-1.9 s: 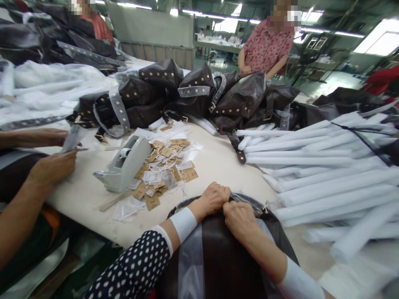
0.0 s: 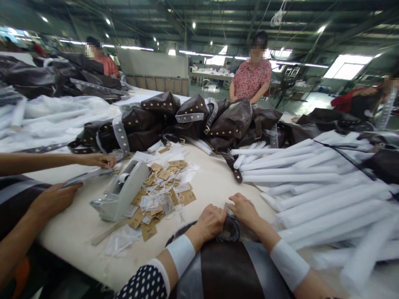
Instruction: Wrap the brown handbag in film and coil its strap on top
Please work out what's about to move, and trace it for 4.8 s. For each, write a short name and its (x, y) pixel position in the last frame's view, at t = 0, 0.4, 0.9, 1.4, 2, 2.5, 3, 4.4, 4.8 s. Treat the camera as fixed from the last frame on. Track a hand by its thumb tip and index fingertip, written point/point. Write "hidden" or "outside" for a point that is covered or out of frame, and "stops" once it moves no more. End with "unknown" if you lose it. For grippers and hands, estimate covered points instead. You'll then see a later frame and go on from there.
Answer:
brown handbag with film-covered strap: (224, 264) (224, 262) (223, 262) (223, 261) (223, 263) (224, 265) (224, 267) (224, 271) (224, 274)
right hand: (232, 203)/(230, 204) (231, 206)/(227, 207) (229, 208)/(227, 210) (229, 208)/(229, 211) (232, 213)/(231, 214) (229, 218)/(228, 218) (230, 218)/(229, 220) (232, 216)/(228, 219) (235, 220)/(225, 221)

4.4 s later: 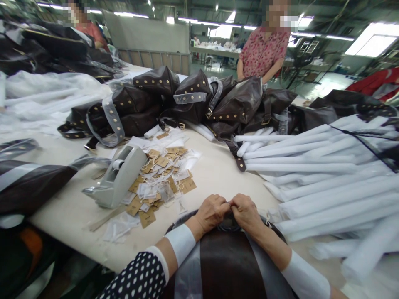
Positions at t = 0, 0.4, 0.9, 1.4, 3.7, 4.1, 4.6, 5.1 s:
brown handbag with film-covered strap: (223, 257) (223, 261) (222, 262) (223, 262) (239, 258) (226, 263) (222, 265) (221, 273)
small piece of clear tape: hidden hidden hidden hidden outside (231, 207) (229, 207) hidden
left hand: (227, 208)/(226, 211) (226, 207)/(225, 210) (224, 206)/(226, 208) (225, 207)/(227, 203) (227, 207)/(225, 206) stops
right hand: (233, 206)/(228, 209) (236, 210)/(225, 210) (238, 218)/(227, 213) (239, 219)/(226, 210) outside (239, 206)/(242, 214) (230, 208)/(227, 211) (228, 207)/(229, 218)

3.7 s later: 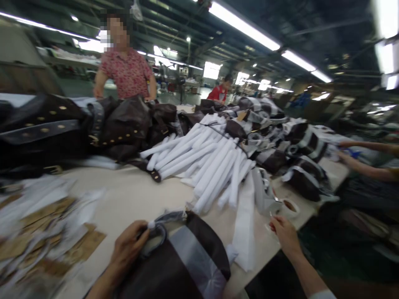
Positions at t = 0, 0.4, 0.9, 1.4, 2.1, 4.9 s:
brown handbag with film-covered strap: (175, 264) (163, 284) (165, 287) (169, 296) (172, 293) outside
small piece of clear tape: (269, 227) (152, 225) (154, 225) hidden hidden hidden
left hand: (150, 228)/(150, 228) (149, 229)/(151, 228) (150, 228)/(153, 228) (151, 227)/(153, 227) (150, 228)/(152, 228) outside
right hand: (268, 215)/(269, 218) (150, 222)/(155, 226) (154, 226)/(149, 233) (155, 225)/(159, 236) (160, 223)/(162, 224) (170, 238)/(166, 218)

